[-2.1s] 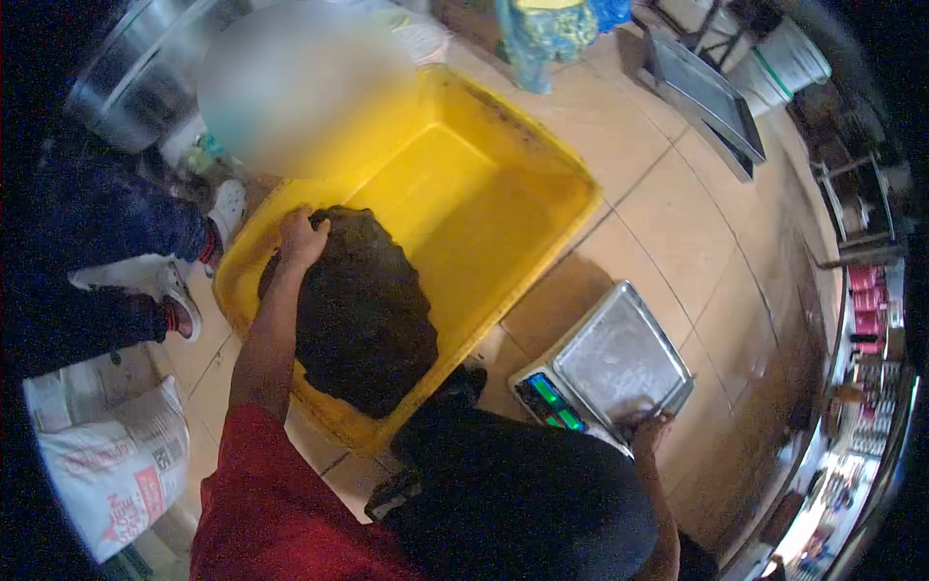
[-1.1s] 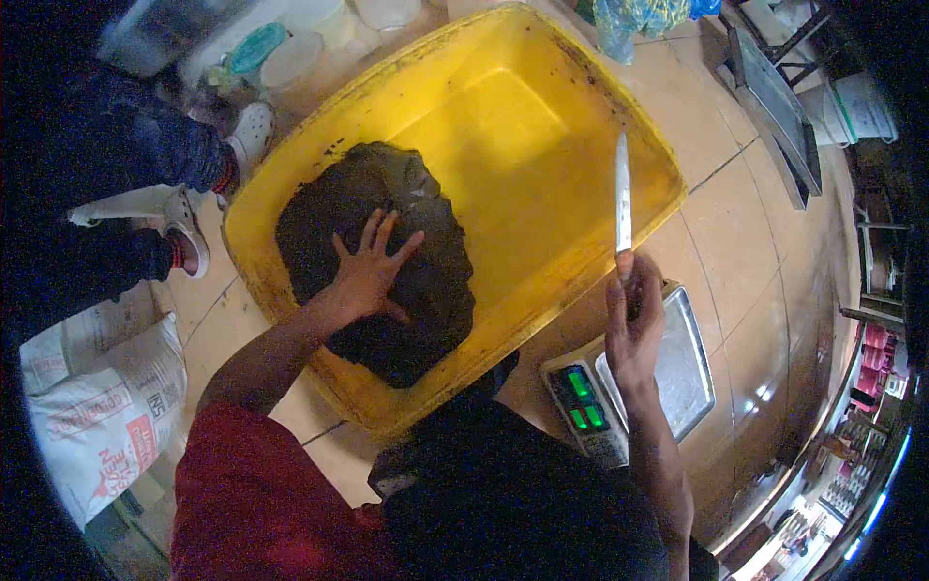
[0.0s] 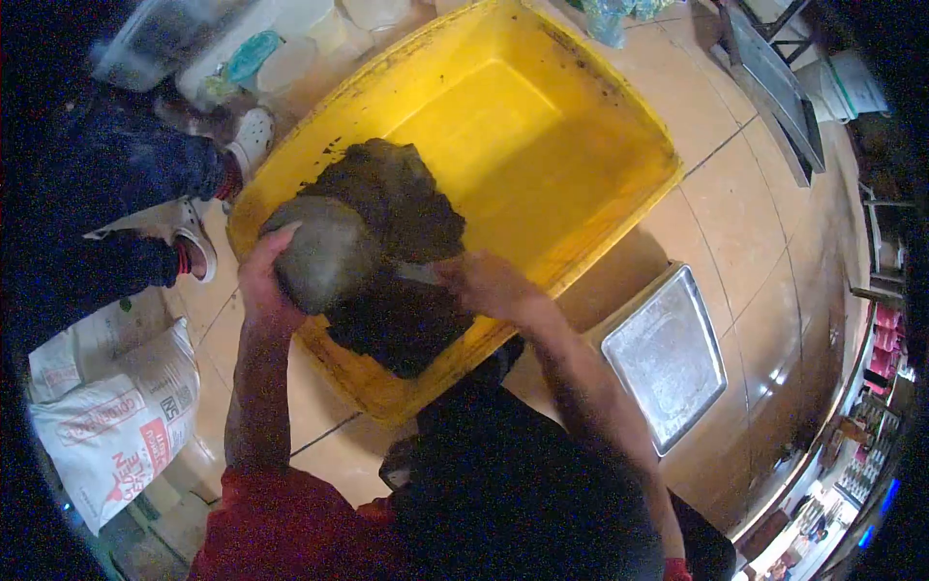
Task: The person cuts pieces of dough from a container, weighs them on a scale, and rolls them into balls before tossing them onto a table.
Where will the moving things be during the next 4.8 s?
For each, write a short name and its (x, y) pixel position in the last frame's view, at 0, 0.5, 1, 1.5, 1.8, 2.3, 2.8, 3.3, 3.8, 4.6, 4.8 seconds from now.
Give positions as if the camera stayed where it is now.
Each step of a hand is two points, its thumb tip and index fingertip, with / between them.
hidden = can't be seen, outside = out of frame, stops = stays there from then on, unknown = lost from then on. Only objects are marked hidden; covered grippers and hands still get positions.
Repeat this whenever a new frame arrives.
kitchen knife with wooden handle: (431, 273) (570, 251) (771, 385) (718, 354) (686, 357) (686, 375) (670, 379) stops
dark green dough portion: (319, 253) (848, 360) (726, 419) (687, 375) (667, 352) (671, 332) (721, 318) (705, 346) (859, 430) (753, 466) (761, 413)
left hand: (284, 230)/(309, 212) (705, 120)/outside (789, 436)/(798, 352) (668, 313)/(680, 272) (624, 327)/(628, 304) (653, 373)/(670, 363) (730, 220)/(746, 292) (725, 308)/(718, 297) (840, 477)/(876, 369) (777, 513)/(804, 451) (806, 468)/(796, 433)
right hand: (462, 293)/(440, 287) (614, 302)/(599, 274) (761, 423)/(773, 405) (716, 402)/(723, 385) (695, 405)/(700, 379) (663, 391)/(676, 381) (725, 352)/(705, 324) (720, 331)/(717, 314) (836, 452)/(860, 392) (854, 425)/(865, 425) (803, 426)/(794, 375)

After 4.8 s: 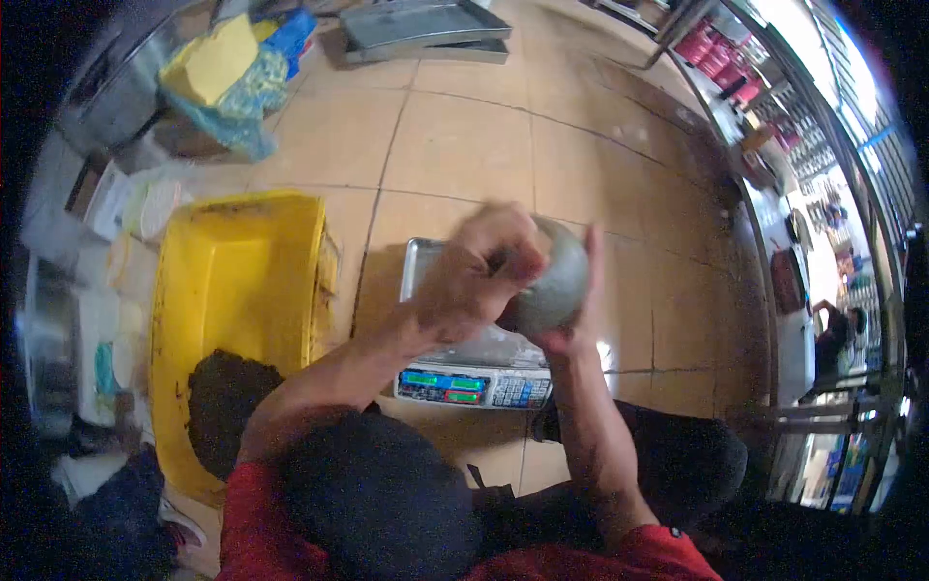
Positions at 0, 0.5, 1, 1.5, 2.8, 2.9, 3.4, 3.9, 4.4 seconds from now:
kitchen knife with wooden handle: (547, 315) (547, 315) (547, 315) (547, 315) (547, 315) (547, 315) (554, 304) (370, 262) (245, 330)
dark green dough portion: (541, 276) (429, 300) (436, 292) (453, 328) hidden hidden hidden hidden hidden
left hand: (561, 274)/(538, 259) (267, 248)/(299, 234) (248, 254)/(267, 251) (424, 270)/(442, 288) (307, 234)/(328, 223) (256, 275)/(268, 263) (194, 389)/(175, 387) (225, 375)/(195, 347) (214, 376)/(222, 383)
right hand: (602, 225)/(531, 212) (393, 264)/(405, 233) (335, 295)/(347, 298) (448, 280)/(482, 285) (679, 258)/(681, 250) (602, 312)/(613, 285) (550, 319)/(557, 306) (390, 302)/(383, 278) (271, 323)/(260, 324)

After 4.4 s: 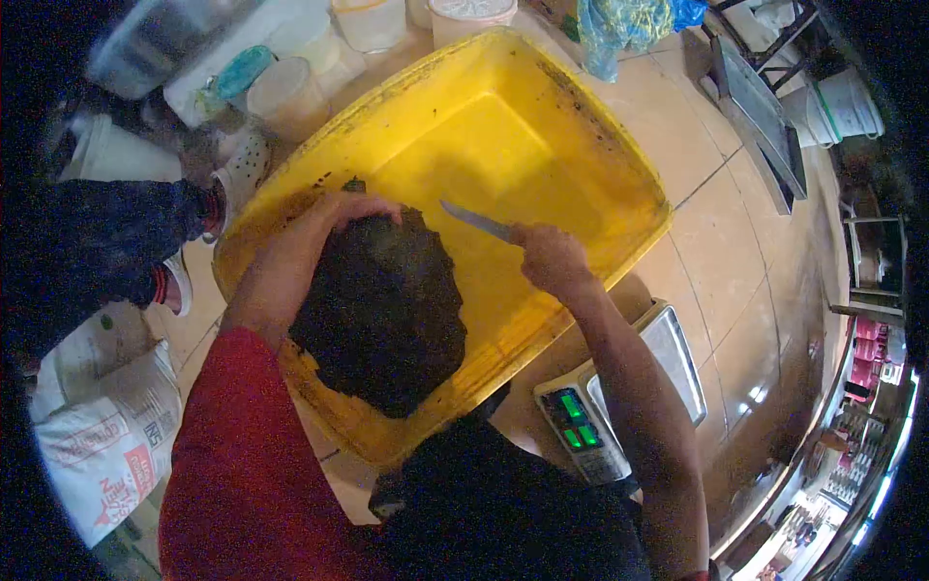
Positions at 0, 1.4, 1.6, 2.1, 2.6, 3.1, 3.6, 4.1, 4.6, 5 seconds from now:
kitchen knife with wooden handle: (501, 229) (749, 396) (761, 428) (732, 428) (689, 420) (674, 436) (665, 442) stops
dark green dough portion: hidden (745, 337) (706, 379) (692, 431) (670, 406) (680, 407) (701, 376) (732, 364) (553, 200) (682, 297)
left hand: (402, 222)/(393, 229) (801, 367)/(811, 283) (746, 422)/(732, 357) (725, 360)/(732, 318) (628, 380)/(640, 355) (662, 440)/(685, 427) (701, 320)/(706, 345) (730, 305)/(713, 295) (435, 123)/(478, 122) (587, 176)/(601, 183)
right hand: (536, 256)/(516, 238) (735, 423)/(750, 401) (739, 452)/(750, 437) (717, 460)/(727, 440) (685, 451)/(691, 432) (671, 447)/(677, 439) (640, 415)/(663, 405) (765, 332)/(733, 322) (567, 281)/(601, 283) (708, 323)/(692, 324)

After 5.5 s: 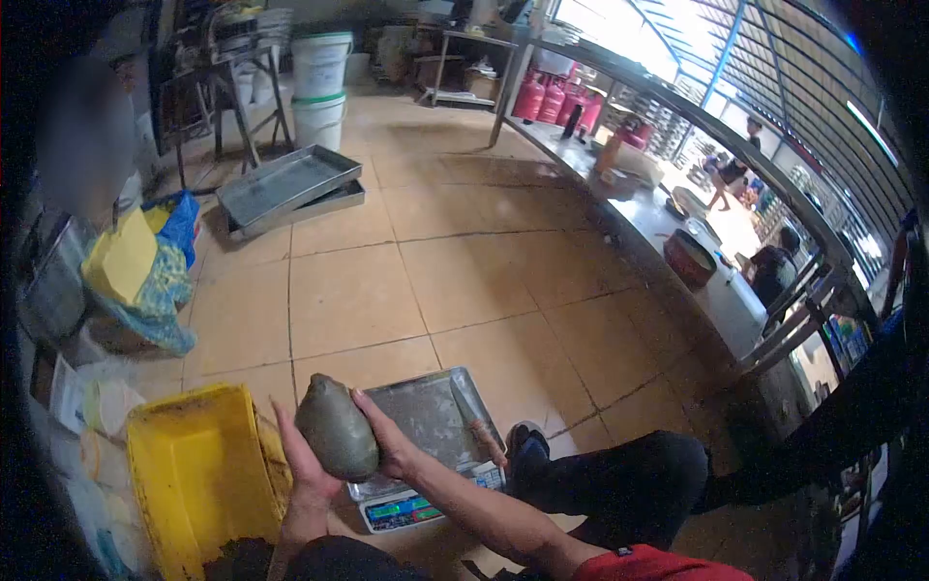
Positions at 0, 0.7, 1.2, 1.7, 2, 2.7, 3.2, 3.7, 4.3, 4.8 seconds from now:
kitchen knife with wooden handle: (478, 423) (478, 423) (478, 423) (478, 423) (478, 423) (478, 423) (478, 423) (478, 423) (479, 401) (277, 410)
dark green dough portion: (337, 428) (349, 400) (315, 402) (410, 398) (445, 395) (417, 450) (691, 206) hidden hidden hidden
left hand: (274, 400)/(320, 394) (301, 477)/(276, 414) (284, 385)/(266, 331) (451, 440)/(419, 333) (400, 408)/(406, 383) (378, 415)/(404, 417) (334, 345)/(360, 348) (330, 395)/(347, 389) (218, 555)/(206, 551) outside/(281, 564)
right hand: (356, 391)/(329, 405) (344, 465)/(359, 394) (296, 393)/(331, 386) (365, 371)/(373, 355) (436, 348)/(409, 345) (403, 428)/(424, 412) (704, 212)/(701, 203) (720, 173)/(728, 166) (470, 427)/(471, 419) (301, 434)/(284, 419)

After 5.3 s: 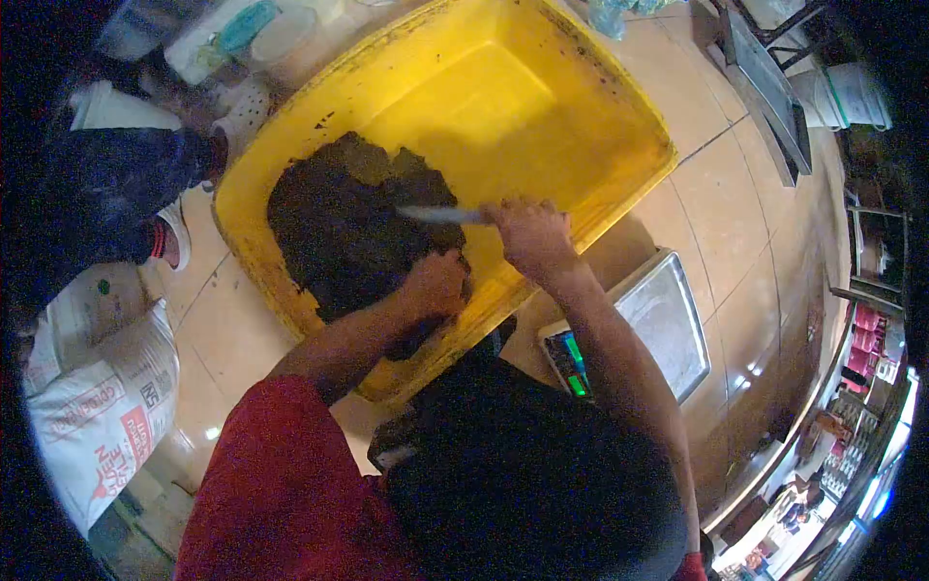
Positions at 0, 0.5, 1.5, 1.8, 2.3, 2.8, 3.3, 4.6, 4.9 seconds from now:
kitchen knife with wooden handle: (467, 216) (417, 263) (764, 395) (741, 385) (695, 395) (663, 401) (713, 381) (522, 156) (405, 212)
dark green dough portion: hidden (370, 300) (675, 362) (693, 380) (675, 365) (658, 349) stops
left hand: (454, 299)/(457, 283) (339, 268)/(354, 255) (705, 428)/(732, 371) (731, 352)/(750, 312) (660, 354)/(672, 339) (716, 299)/(710, 272) (537, 216)/(533, 183) (403, 195)/(393, 182) (391, 195)/(384, 186)
right hand: (513, 226)/(492, 210) (451, 275)/(426, 265) (749, 415)/(758, 395) (724, 409)/(730, 392) (694, 423)/(694, 403) (671, 425)/(674, 395) (693, 397)/(702, 385) (535, 206)/(531, 180) (420, 227)/(411, 207)

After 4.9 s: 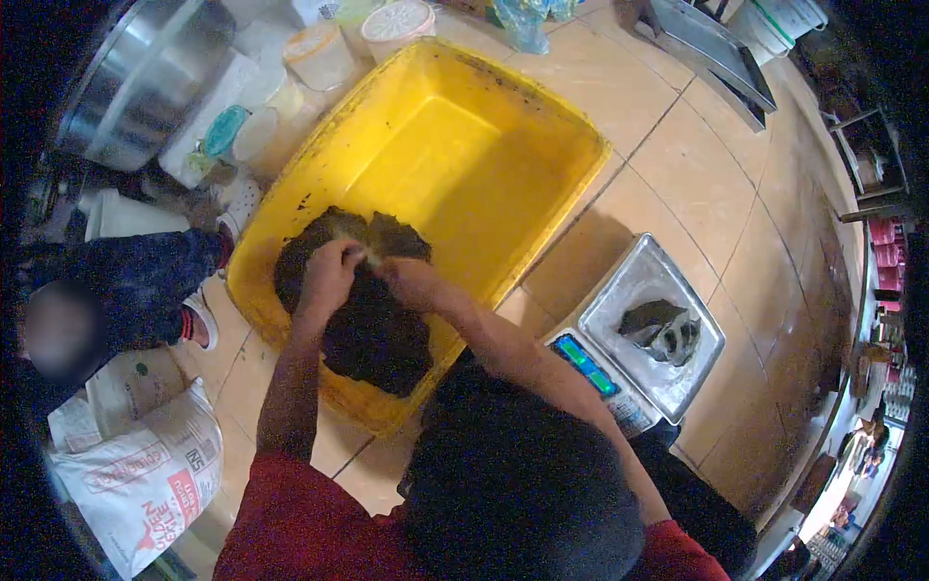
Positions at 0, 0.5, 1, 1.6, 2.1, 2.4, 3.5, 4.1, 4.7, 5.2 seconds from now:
kitchen knife with wooden handle: (373, 263) (702, 265) (694, 382) stops
dark green dough portion: (660, 330) (660, 330) (661, 325) (699, 284) (661, 249) (541, 159) (594, 227) (703, 317) (808, 337) (796, 315)
small dark green dough scrap: (353, 253) (604, 211) hidden hidden hidden hidden hidden hidden hidden hidden
left hand: (359, 251)/(353, 246) (631, 235)/(617, 186) (670, 347)/(690, 342) (683, 234)/(695, 224) (660, 194)/(643, 179) (491, 106)/(533, 110) (577, 159)/(607, 172) (712, 238)/(716, 269) (834, 389)/(847, 308) (852, 295)/(834, 297)
right hand: (389, 273)/(379, 258) (690, 310)/(691, 289) (664, 376)/(673, 370) (754, 302)/(729, 279) (723, 241)/(684, 219) (605, 88)/(584, 102) (649, 322)/(675, 307) (758, 320)/(728, 300) (790, 406)/(856, 332) (819, 331)/(833, 330)

